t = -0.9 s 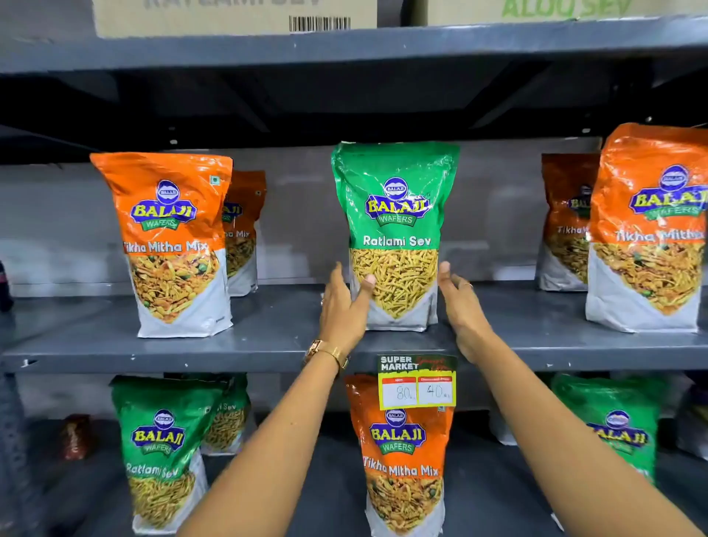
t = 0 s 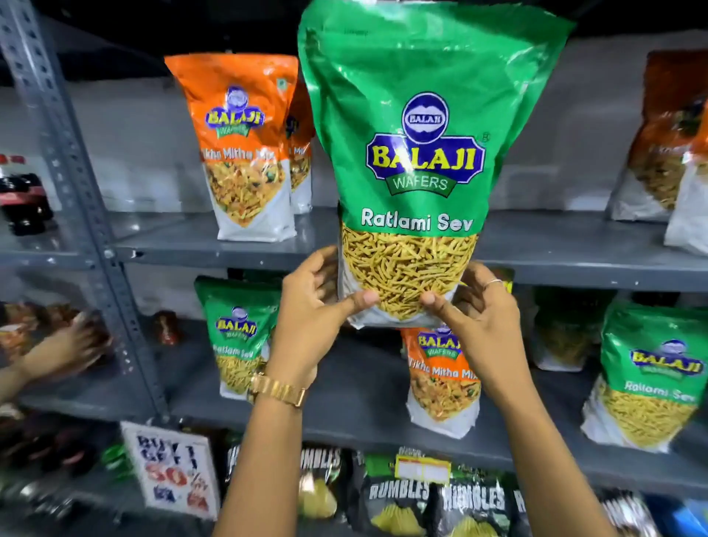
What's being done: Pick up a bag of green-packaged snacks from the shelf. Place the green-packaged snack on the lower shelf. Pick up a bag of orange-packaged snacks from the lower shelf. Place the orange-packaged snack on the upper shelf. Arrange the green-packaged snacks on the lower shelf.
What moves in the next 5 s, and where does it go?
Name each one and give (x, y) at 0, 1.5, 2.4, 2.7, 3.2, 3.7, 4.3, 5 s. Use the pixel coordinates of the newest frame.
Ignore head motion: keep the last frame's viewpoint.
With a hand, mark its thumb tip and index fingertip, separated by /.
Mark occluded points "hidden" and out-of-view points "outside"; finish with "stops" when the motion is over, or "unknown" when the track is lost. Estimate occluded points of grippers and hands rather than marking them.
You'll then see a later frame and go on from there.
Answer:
green Balaji Ratlami Sev snack bag: (418, 177) (358, 345) (358, 345) (358, 345) (358, 345) (358, 345) (358, 345) (365, 342)
orange Balaji Tikha Mitha Mix snack bag: (441, 371) (441, 371) (472, 412) (509, 432) (590, 117) (468, 135) stops
left hand: (382, 301)/(358, 255) (365, 394)/(339, 365) (466, 484)/(447, 448) (496, 526)/(459, 450) (542, 239)/(505, 204) (453, 204)/(436, 192) (398, 272)/(387, 251) (357, 379)/(343, 372)
right hand: (419, 297)/(432, 268) (409, 402)/(409, 403) (478, 470)/(495, 448) (509, 503)/(529, 470) (571, 212)/(588, 185) (472, 184)/(480, 175) (471, 276)/(470, 264) (372, 377)/(387, 366)

